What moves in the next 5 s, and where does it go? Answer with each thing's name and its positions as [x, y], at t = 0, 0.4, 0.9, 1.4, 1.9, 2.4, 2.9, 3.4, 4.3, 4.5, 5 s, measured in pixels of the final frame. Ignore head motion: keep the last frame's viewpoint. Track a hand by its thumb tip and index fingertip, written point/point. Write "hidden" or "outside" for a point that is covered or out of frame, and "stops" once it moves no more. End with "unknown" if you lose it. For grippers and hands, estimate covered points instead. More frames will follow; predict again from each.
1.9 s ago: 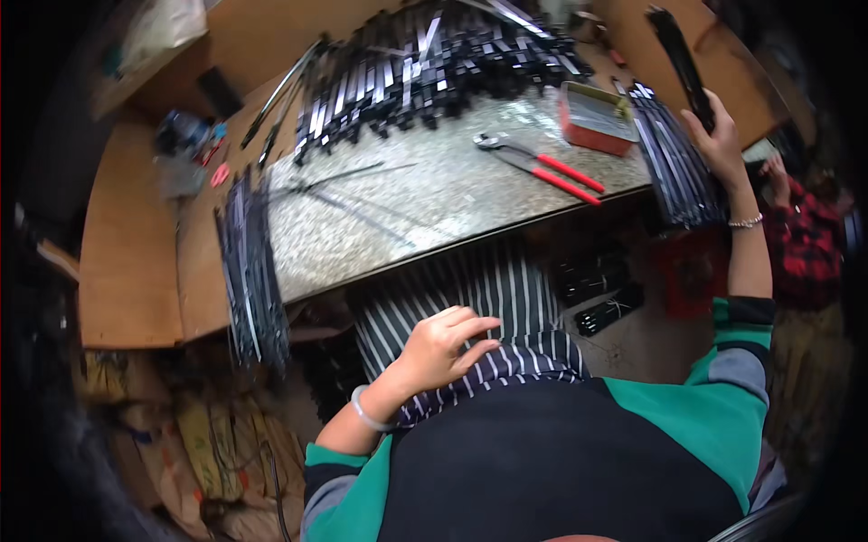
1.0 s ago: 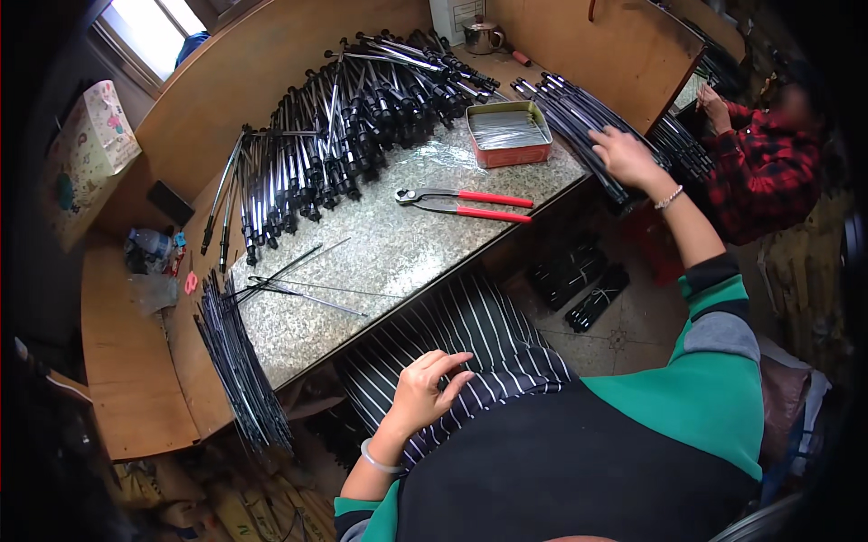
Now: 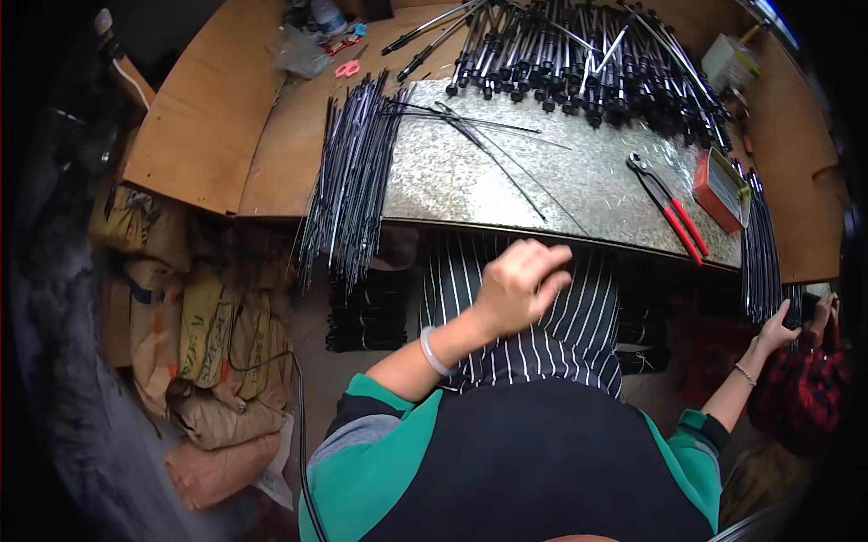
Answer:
bundle of black umbrella ribs: [475, 135] [498, 139] [532, 158] [569, 139] [582, 103] [591, 110] [675, 131] [699, 165] [597, 126] [602, 150] [630, 184]
small bunch of black umbrella ribs: hidden hidden hidden hidden [331, 152] [315, 118] [367, 94] [496, 157] [520, 141] [515, 178] [515, 178]
left hand: [569, 287]/[570, 271] [485, 119]/[471, 124] [419, 122]/[430, 129] [548, 128]/[550, 145] [342, 140]/[333, 151] [322, 113]/[307, 114] outside/[328, 5] [503, 128]/[514, 131] [540, 147]/[522, 97] [528, 83]/[456, 17] [556, 68]/[554, 24]
right hand: [788, 303]/[788, 304] [548, 173]/[551, 167] [598, 197]/[602, 194] [590, 185]/[569, 172] [614, 196]/[590, 176] [619, 196]/[595, 177] [670, 197]/[652, 169] [690, 218]/[674, 186] [598, 219]/[576, 198] [611, 232]/[588, 211] [636, 240]/[607, 212]

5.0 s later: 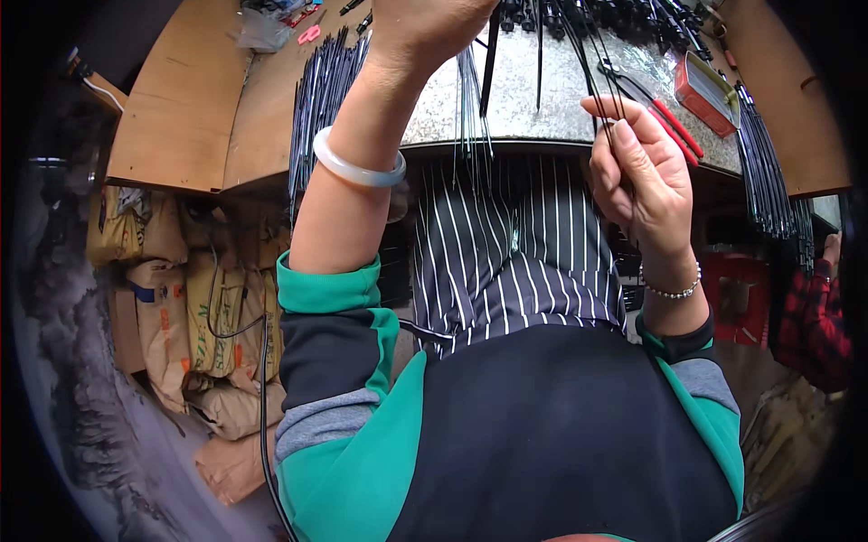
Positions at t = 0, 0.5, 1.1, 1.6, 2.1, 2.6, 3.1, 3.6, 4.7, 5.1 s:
bundle of black umbrella ribs: [593, 61] [663, 54] [650, 31] [616, 55] [632, 75] [641, 80] [637, 89] [638, 109] [643, 82] [649, 37]
left hand: outside [381, 149]/[376, 134] [498, 188]/[511, 225] [594, 283]/[583, 278] [598, 30]/outside [579, 25]/outside [607, 42]/outside [612, 36]/outside [628, 42]/outside [620, 70]/outside
right hand: [617, 125]/[579, 101] [679, 110]/[647, 78] [665, 105]/[642, 84] [632, 128]/[609, 109] [650, 186]/[629, 167] [664, 174]/[646, 169] [653, 185]/[635, 186] [665, 202]/[637, 182] [686, 211]/[653, 151] [701, 119]/[655, 69]

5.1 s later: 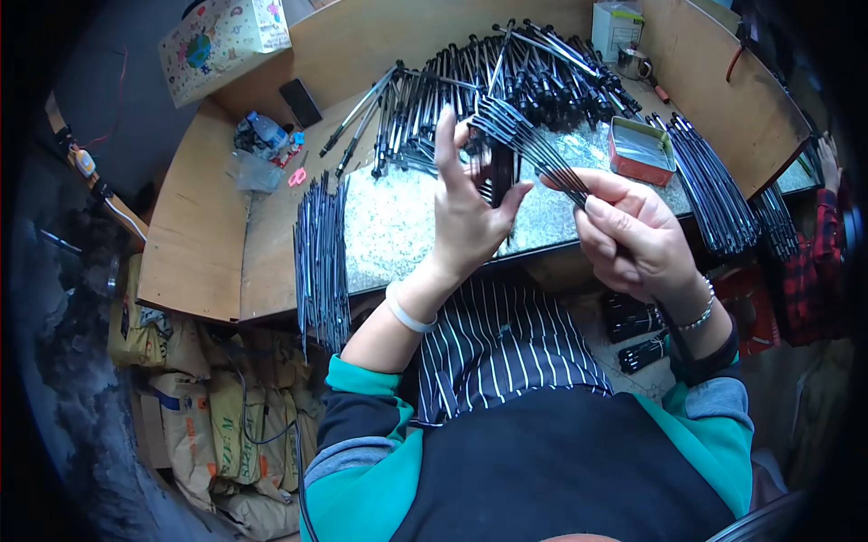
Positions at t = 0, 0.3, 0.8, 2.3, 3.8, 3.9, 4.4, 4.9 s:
bundle of black umbrella ribs: [536, 152] [520, 154] [516, 222] [516, 218] [519, 224] stops
left hand: [527, 185]/[442, 111] [416, 175]/[410, 166] [515, 192]/[525, 179] [523, 228]/[550, 212] [535, 232]/[558, 221] stops
right hand: [584, 210]/[544, 180] [581, 198]/[534, 176] [544, 283]/[541, 283] [637, 146]/[642, 146] [557, 216]/[552, 211] stops

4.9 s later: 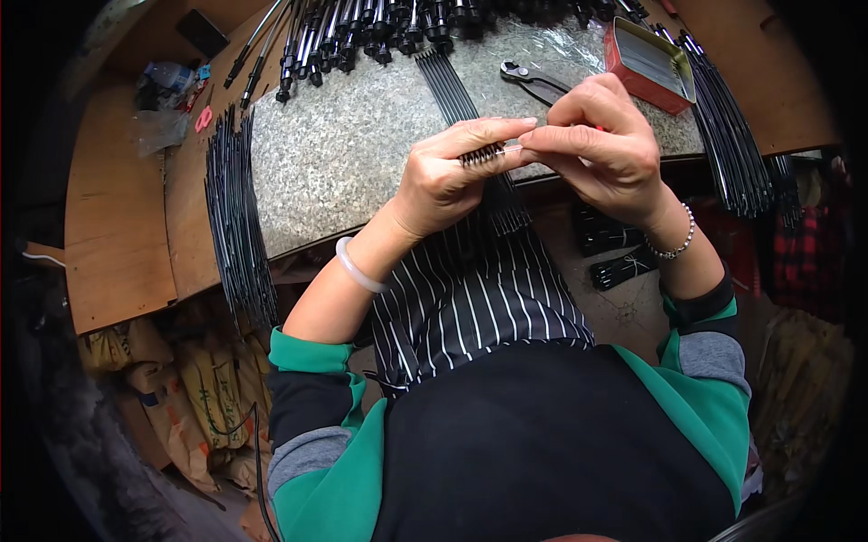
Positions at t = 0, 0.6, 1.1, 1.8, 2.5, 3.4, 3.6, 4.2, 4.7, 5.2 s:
bundle of black umbrella ribs: [479, 157] [481, 159] [479, 161] [479, 161] [477, 161] [484, 162] [501, 176] [456, 257] [444, 264] [448, 267]
thin silver wire: [515, 146] [507, 152] [493, 159] [485, 158] [481, 155] [541, 212] [557, 241] [409, 396] [386, 392] [385, 389]
thin silver wire: hidden hidden hidden hidden hidden hidden [632, 61] [533, 176] [532, 162] [522, 160]
left hand: [502, 165]/[538, 160] [509, 170]/[542, 161] [506, 163]/[543, 160] [512, 168]/[526, 156] [510, 167]/[526, 153] [506, 257]/[520, 153] [514, 257]/[542, 171] [470, 341]/[489, 265] [453, 350]/[470, 267] [459, 340]/[475, 273]
right hand: [535, 148]/[528, 146] [530, 155]/[516, 151] [529, 157]/[500, 151] [526, 155]/[494, 150] [529, 158]/[496, 155] [606, 70]/[605, 70] [646, 61]/[646, 62] [557, 181]/[554, 175] [557, 179]/[547, 165] [555, 182]/[542, 165]

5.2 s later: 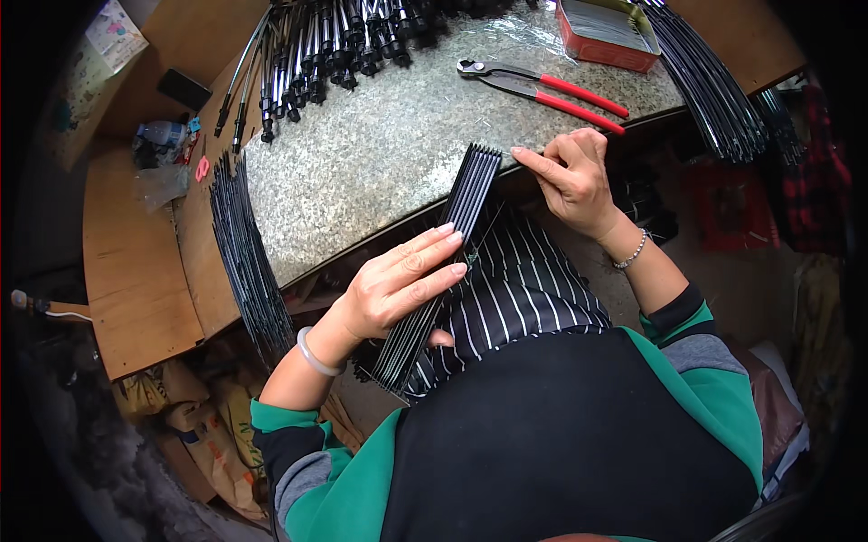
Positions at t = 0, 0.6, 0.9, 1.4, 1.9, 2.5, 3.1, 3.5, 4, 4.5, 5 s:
bundle of black umbrella ribs: [438, 268] [427, 296] [488, 143] [472, 138] [472, 130] [442, 164] [428, 171] [394, 165] [379, 171] [376, 177] [381, 184]
thin silver wire: [393, 393] [374, 389] hidden hidden hidden hidden hidden hidden hidden hidden hidden
thin silver wire: [499, 152] [507, 180] [493, 66] [475, 79] [463, 74] [421, 95] [396, 112] [356, 100] [342, 112] [352, 121] [359, 121]
metal umbrella shaft with black ends: [241, 68] [241, 68] [241, 68] [256, 59] [172, 81] [290, 216] [350, 222] [360, 223] [372, 214] [370, 202] [379, 201]
left hand: [461, 338]/[465, 270] [471, 350]/[467, 276] [494, 210]/[467, 162] [234, 118]/[227, 110] [197, 75]/[192, 73] [212, 174]/[200, 118] [266, 189]/[247, 124] [285, 184]/[249, 126] [300, 173]/[276, 125] [284, 180]/[304, 122] [286, 184]/[309, 129]
right hand: [538, 166]/[520, 152] [547, 209]/[510, 166] [471, 238]/[438, 202] [461, 174]/[447, 189] [459, 169]/[446, 175] [425, 202]/[422, 200] [406, 216]/[400, 209] [380, 219]/[383, 215] [381, 206]/[390, 215] [388, 203]/[399, 212] [389, 208]/[395, 208]

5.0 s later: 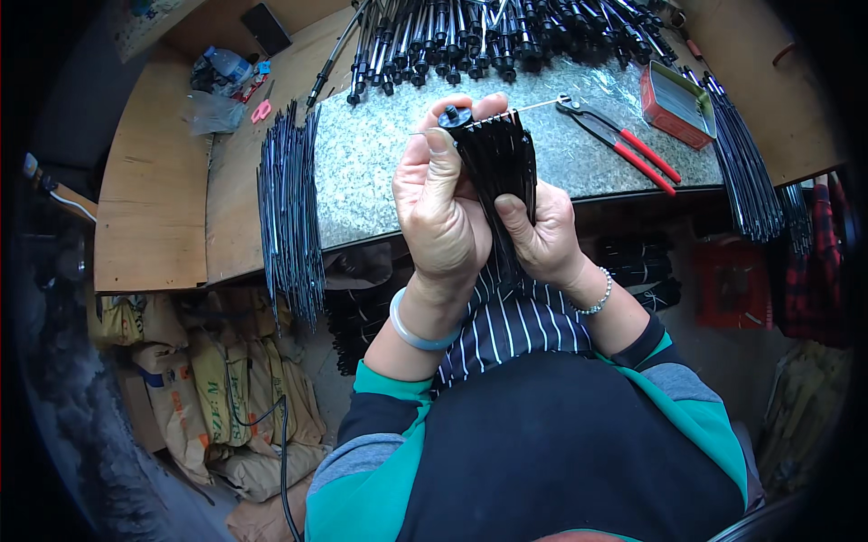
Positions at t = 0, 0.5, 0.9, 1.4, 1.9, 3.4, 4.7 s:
red-handled pincers: [620, 140] [620, 140] [620, 140] [620, 140] [620, 140] [620, 140] [602, 182]
bundle of black umbrella ribs: [502, 173] [503, 173] [500, 177] [493, 175] [501, 190] [479, 202] [431, 192]
thin silver wire: [502, 114] [517, 112] [501, 128] hidden hidden [484, 154] [454, 160]
metal umbrella shaft with black ends: [480, 190] [491, 186] [484, 196] [493, 179] [495, 196] [479, 205] [443, 212]
left hand: [430, 138]/[465, 100] [450, 121]/[482, 97] [450, 137]/[450, 104] [478, 135]/[483, 101] [462, 142]/[462, 107] [454, 150]/[488, 113] [462, 163]/[470, 138]
right hand: [492, 199]/[489, 201] [486, 198]/[483, 183] [491, 196]/[491, 179] [494, 187]/[488, 179] [505, 189]/[511, 164] [486, 227]/[477, 227] [612, 196]/[623, 180]

